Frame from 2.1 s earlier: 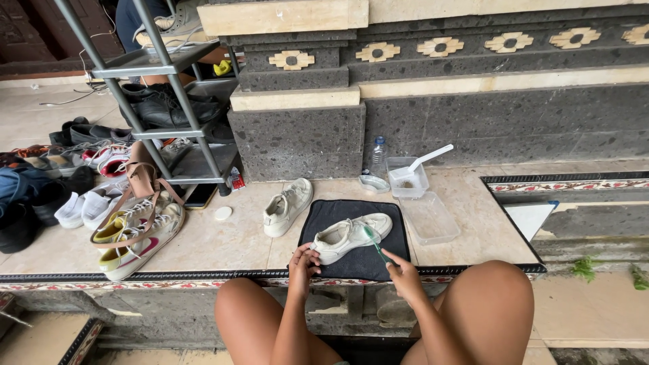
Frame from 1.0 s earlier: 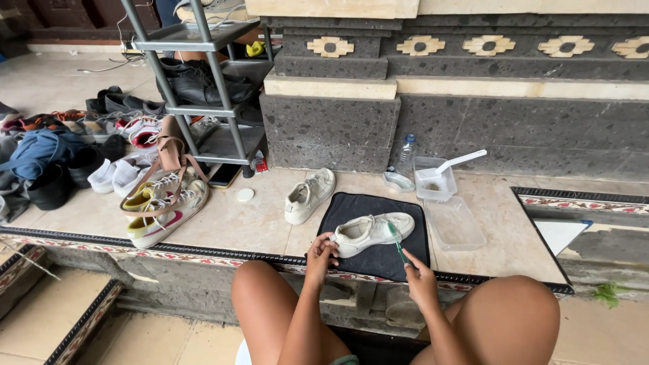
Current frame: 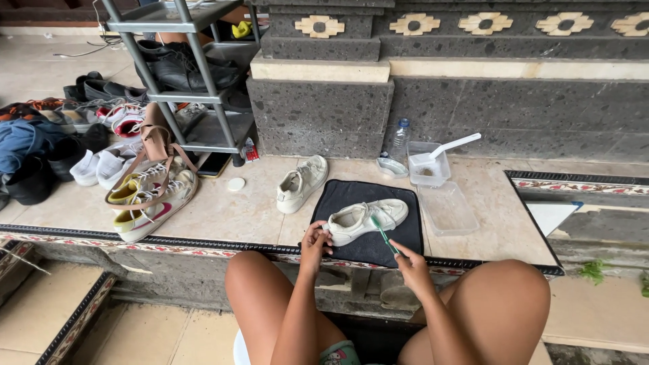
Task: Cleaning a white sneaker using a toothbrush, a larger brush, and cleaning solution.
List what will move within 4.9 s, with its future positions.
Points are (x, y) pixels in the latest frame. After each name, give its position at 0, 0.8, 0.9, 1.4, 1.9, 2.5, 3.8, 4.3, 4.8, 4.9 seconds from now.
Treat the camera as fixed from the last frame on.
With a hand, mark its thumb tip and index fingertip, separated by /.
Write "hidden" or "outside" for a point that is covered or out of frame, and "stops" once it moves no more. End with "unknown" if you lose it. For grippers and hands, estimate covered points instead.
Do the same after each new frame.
green toothbrush: (385, 237) (390, 234) (393, 233) (388, 238) (389, 237) (397, 234) (397, 234) (392, 234) (405, 236) (407, 237)
right hand: (397, 257)/(391, 243) (402, 252)/(397, 238) (402, 253)/(398, 238) (398, 253)/(394, 242) (398, 253)/(395, 241) (405, 251)/(403, 238) (406, 254)/(402, 240) (395, 253)/(393, 235) (418, 256)/(414, 244) (420, 257)/(416, 246)

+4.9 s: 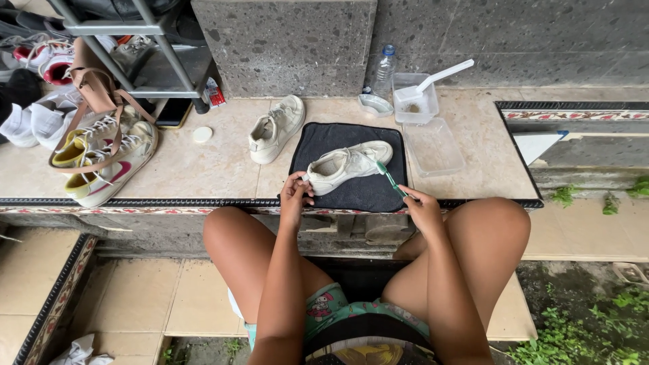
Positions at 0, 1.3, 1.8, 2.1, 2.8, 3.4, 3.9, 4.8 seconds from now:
green toothbrush: (391, 180) (371, 197) (384, 194) (385, 192) (396, 182) (381, 191) (357, 203) (379, 195)
left hand: (306, 182)/(306, 173) (306, 182)/(306, 172) (306, 182)/(305, 172) (302, 180)/(303, 174) (290, 179)/(298, 175) stops
right hand: (405, 201)/(401, 189) (389, 207)/(383, 201) (393, 201)/(387, 197) (396, 200)/(389, 199) (403, 197)/(392, 194) (392, 213)/(389, 201) (372, 215)/(366, 210) (378, 208)/(371, 205)

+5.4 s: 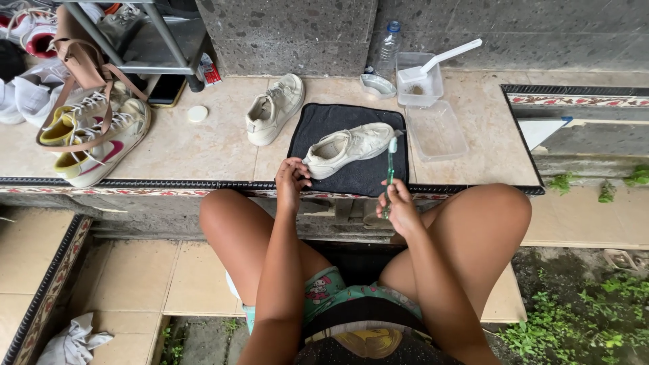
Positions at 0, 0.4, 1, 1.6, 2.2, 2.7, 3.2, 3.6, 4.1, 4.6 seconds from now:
green toothbrush: (390, 168) (394, 170) (386, 163) (384, 166) (386, 164) (377, 166) (375, 206) (375, 203) stops
left hand: (293, 163)/(301, 160) (296, 164)/(301, 161) (331, 180)/(335, 177) (358, 197)/(350, 193) (353, 193)/(354, 195) (359, 212)/(362, 213) (356, 210)/(359, 213) (354, 207)/(357, 209) (346, 204)/(349, 205) (349, 203)/(350, 205)
right hand: (390, 185)/(383, 183) (394, 183)/(387, 181) (395, 187)/(393, 174) (394, 188)/(391, 176) (396, 188)/(393, 176) (395, 175)/(387, 165) (391, 212)/(382, 203) (391, 211)/(383, 201) (387, 210)/(381, 201) (392, 208)/(386, 199)

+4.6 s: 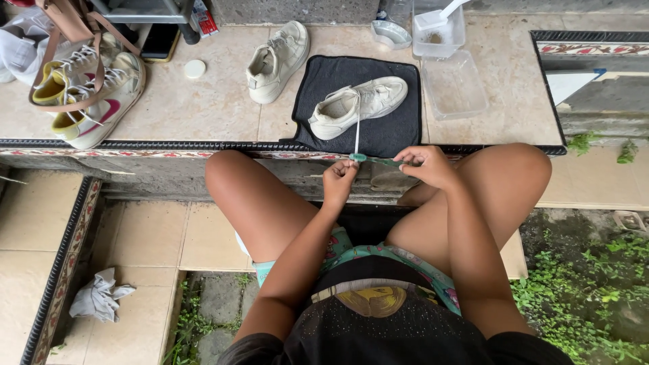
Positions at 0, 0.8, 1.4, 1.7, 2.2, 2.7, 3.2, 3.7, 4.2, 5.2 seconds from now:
green toothbrush: (381, 160) (387, 146) (385, 149) (387, 141) (383, 151) (382, 161) (387, 151) (386, 159) (385, 156) (382, 151)
left hand: (356, 164)/(357, 166) (368, 182)/(370, 181) (369, 185)/(371, 184) (376, 197)/(379, 195) (365, 176)/(365, 171) (358, 166)/(359, 166) (361, 174)/(366, 170) (363, 173)/(367, 171) (361, 173)/(366, 169) (376, 190)/(380, 184)
right hand: (401, 169)/(396, 160) (405, 156)/(400, 145) (406, 159)/(400, 148) (403, 151)/(399, 140) (405, 160)/(397, 151) (401, 167)/(393, 159) (406, 160)/(399, 151) (404, 165)/(396, 157) (404, 163)/(396, 154) (403, 161)/(395, 151)

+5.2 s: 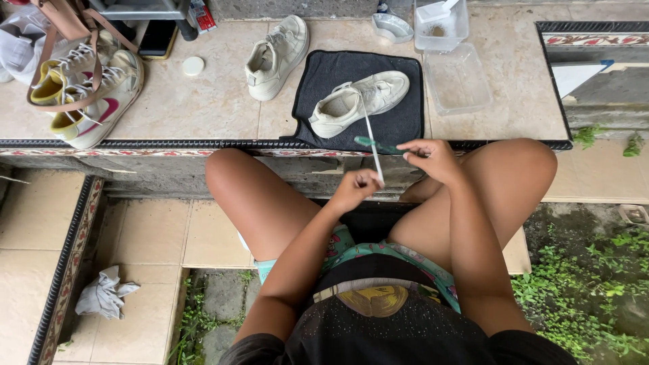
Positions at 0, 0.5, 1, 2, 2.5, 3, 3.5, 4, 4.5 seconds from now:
green toothbrush: (384, 148) (389, 151) (390, 134) (384, 158) (388, 145) (387, 146) (397, 125) (407, 114) (409, 115)
white sneaker: (359, 102) (373, 124) (358, 104) stops
left hand: (379, 187)/(383, 181) (384, 198)/(388, 193) (365, 166)/(366, 164) (365, 168)/(367, 168) (367, 171)/(369, 169) (371, 176)/(371, 175) (364, 165)/(367, 162) (324, 148)/(338, 143) (301, 151)/(326, 144)
right hand: (406, 158)/(398, 148) (408, 152)/(405, 143) (407, 148)/(402, 135) (404, 162)/(399, 156) (407, 154)/(402, 147) (406, 153)/(401, 145) (413, 138)/(410, 130) (422, 132)/(421, 123) (422, 130)/(422, 123)

